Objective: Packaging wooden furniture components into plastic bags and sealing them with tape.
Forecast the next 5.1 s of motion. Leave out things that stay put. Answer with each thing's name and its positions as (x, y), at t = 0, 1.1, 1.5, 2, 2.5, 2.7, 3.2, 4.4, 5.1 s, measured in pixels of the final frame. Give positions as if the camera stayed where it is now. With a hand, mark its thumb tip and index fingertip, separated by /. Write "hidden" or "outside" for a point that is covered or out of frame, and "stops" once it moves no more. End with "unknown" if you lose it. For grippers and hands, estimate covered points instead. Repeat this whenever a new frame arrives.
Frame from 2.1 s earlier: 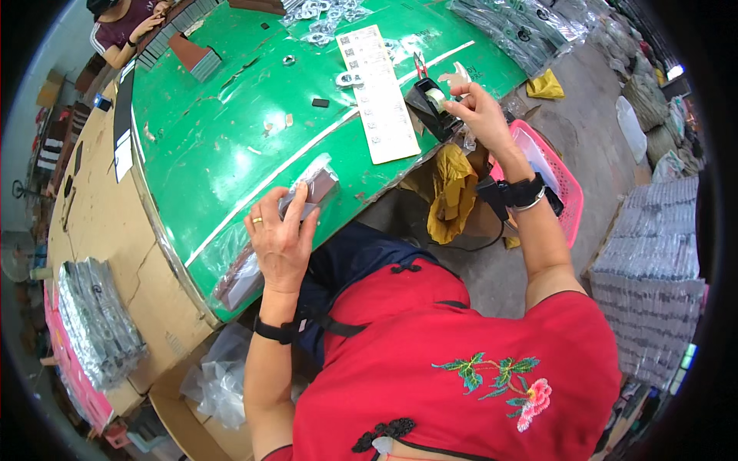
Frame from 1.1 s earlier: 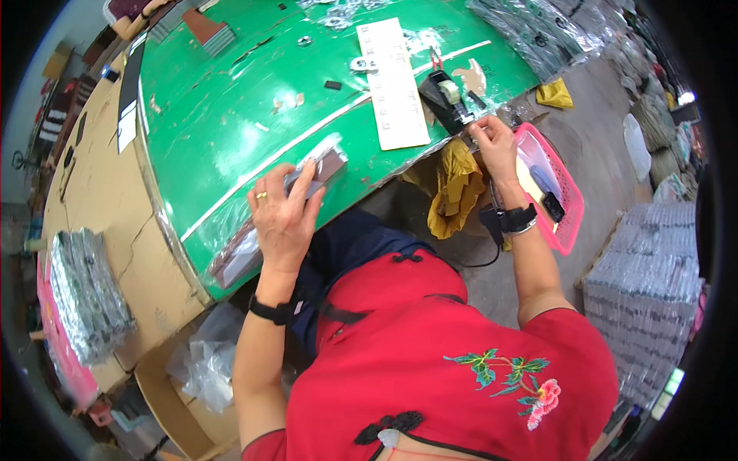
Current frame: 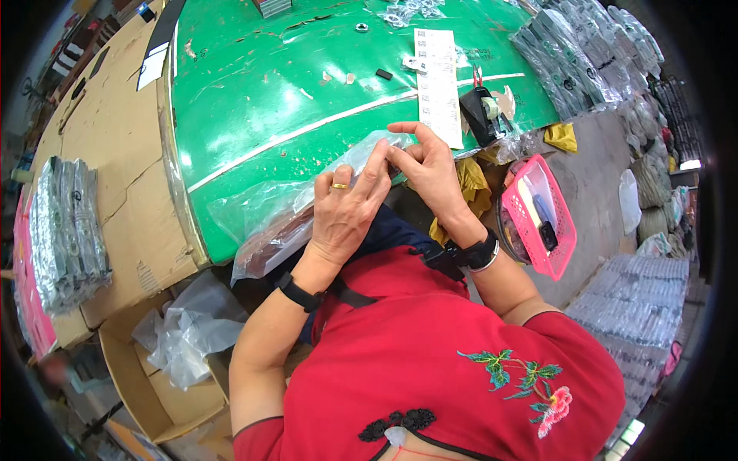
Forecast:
brown wooden slats in clear plastic bag: (309, 213) (307, 189) (300, 187) (293, 130) (296, 130) (294, 153) (288, 159) (296, 153) (296, 156)
left hand: (371, 185)/(380, 165) (359, 171)/(361, 126) (354, 168)/(353, 128) (226, 198)/(241, 155) (274, 205)/(227, 142) (262, 230)/(227, 159) (257, 176)/(246, 163) (273, 124)/(273, 115) (291, 118)/(295, 102)
right hand: (389, 150)/(391, 133) (378, 156)/(388, 122) (372, 167)/(364, 125) (378, 206)/(373, 184) (337, 79)/(335, 69) (326, 81)/(327, 91) (321, 88)/(326, 95) (345, 83)/(343, 80) (353, 105)/(346, 96)

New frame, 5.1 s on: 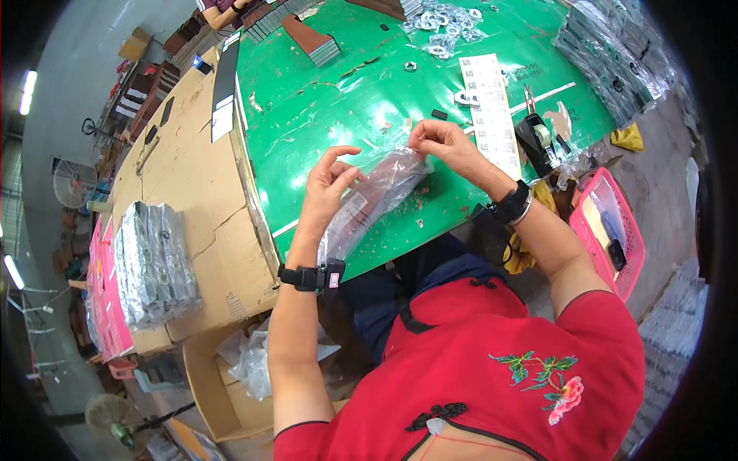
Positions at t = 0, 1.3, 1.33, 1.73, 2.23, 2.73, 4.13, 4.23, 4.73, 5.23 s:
left hand: (359, 170)/(360, 153) (365, 160)/(361, 168) (364, 160)/(360, 169) (372, 160)/(365, 171) (340, 153)/(342, 152) (330, 214)/(324, 219) (336, 226)/(324, 225) (336, 223)/(325, 227) (334, 224)/(326, 232) (333, 227)/(324, 219)
right hand: (413, 151)/(406, 142) (395, 153)/(400, 149) (394, 153)/(400, 150) (398, 149)/(400, 146) (382, 171)/(390, 161) (367, 172)/(378, 163) (377, 174)/(386, 168) (378, 178)/(384, 170) stops

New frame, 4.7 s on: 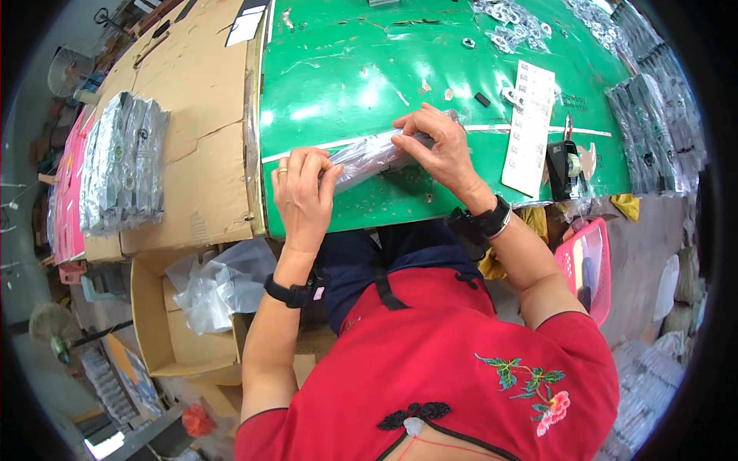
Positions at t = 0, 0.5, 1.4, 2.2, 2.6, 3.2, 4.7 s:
brown wooden slats in clear plastic bag: (369, 158) (370, 163) (376, 159) (391, 147) (389, 149) (389, 143) (386, 173)
left hand: (339, 168)/(328, 173) (337, 170)/(331, 158) (367, 182)/(379, 153) (358, 176)/(368, 149) (361, 175)/(370, 147) (359, 172)/(368, 145) (385, 198)/(404, 173)
right hand: (396, 140)/(409, 136) (398, 139)/(410, 136) (402, 132)/(399, 121) (560, 192)/(577, 181) (563, 176)/(574, 171) (569, 212)/(570, 207) (405, 160)/(414, 151)

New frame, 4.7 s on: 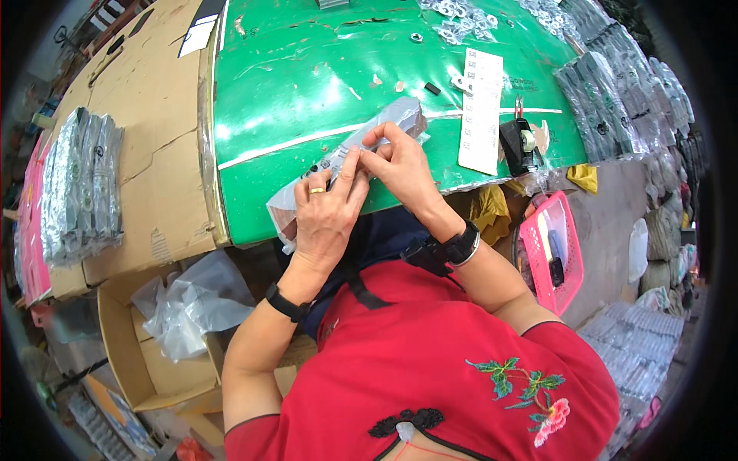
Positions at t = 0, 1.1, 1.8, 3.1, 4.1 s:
brown wooden slats in clear plastic bag: (344, 167) (335, 150) (334, 141) (326, 155) (330, 146)
left hand: (345, 192)/(362, 165) (331, 172)/(326, 145) (329, 169)/(320, 130) (395, 126)/(379, 104) (387, 115)/(374, 105)
right hand: (361, 153)/(369, 144) (353, 151)/(359, 133) (408, 125)/(415, 120) (416, 121)/(419, 122) (418, 118)/(424, 112)

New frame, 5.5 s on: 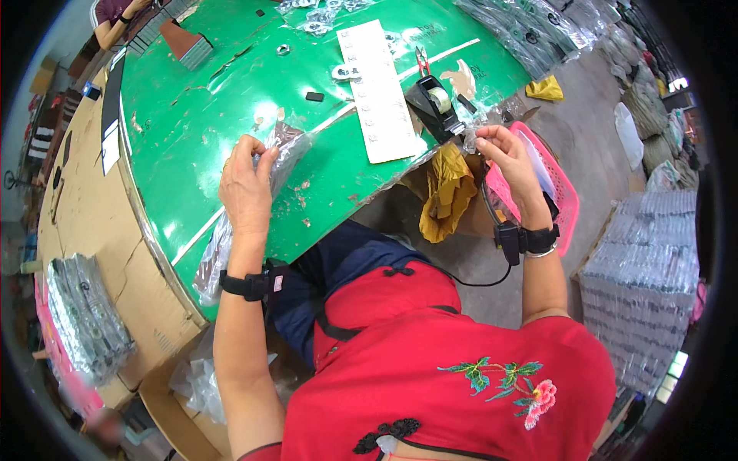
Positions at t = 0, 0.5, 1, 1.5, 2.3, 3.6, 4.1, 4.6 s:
brown wooden slats in clear plastic bag: (246, 207) (245, 211) (255, 207) (258, 214) (258, 220) (240, 170) (242, 170) (189, 201)
left hand: (274, 149)/(259, 155) (275, 151)/(260, 156) (283, 142)/(266, 147) (286, 145)/(274, 150) (279, 151)/(274, 139) (251, 178)/(205, 142) (243, 236)/(196, 201) (191, 273)/(155, 250)
right hand: (478, 142)/(476, 135) (462, 139)/(462, 137) (459, 149)/(465, 151) (293, 138)/(299, 139) (292, 139)/(303, 129) (330, 151)/(319, 134) (317, 178)/(310, 171) (308, 186)/(303, 184)

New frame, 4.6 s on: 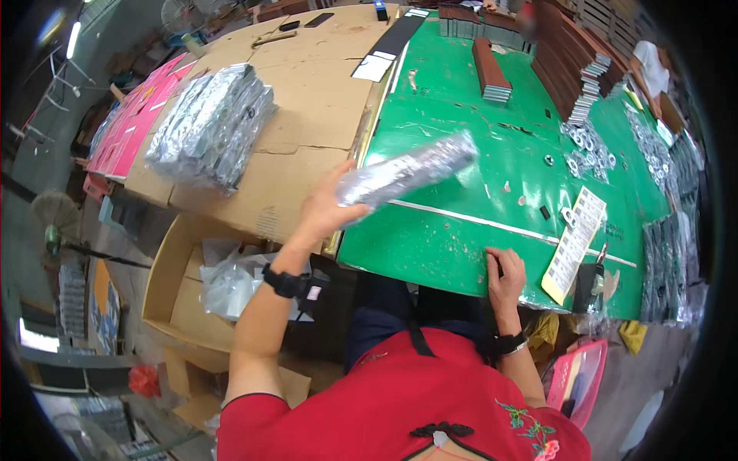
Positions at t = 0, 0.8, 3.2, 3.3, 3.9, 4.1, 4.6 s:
brown wooden slats in clear plastic bag: (406, 171) (269, 146) hidden hidden (257, 142) stops
empty clear plastic bag: hidden hidden (226, 287) (226, 287) (231, 276) (216, 265) (336, 243)
left hand: (370, 213)/(359, 167) (270, 166)/(284, 139) (242, 387)/(229, 382) (247, 375)/(240, 368) (223, 290)/(218, 292) (190, 266)/(189, 270) (302, 257)/(302, 244)
right hand: (491, 258)/(490, 253) (499, 264)/(498, 259) (458, 259)/(451, 256) (459, 260)/(453, 256) (493, 284)/(489, 280) (472, 270)/(467, 265) (356, 230)/(345, 213)

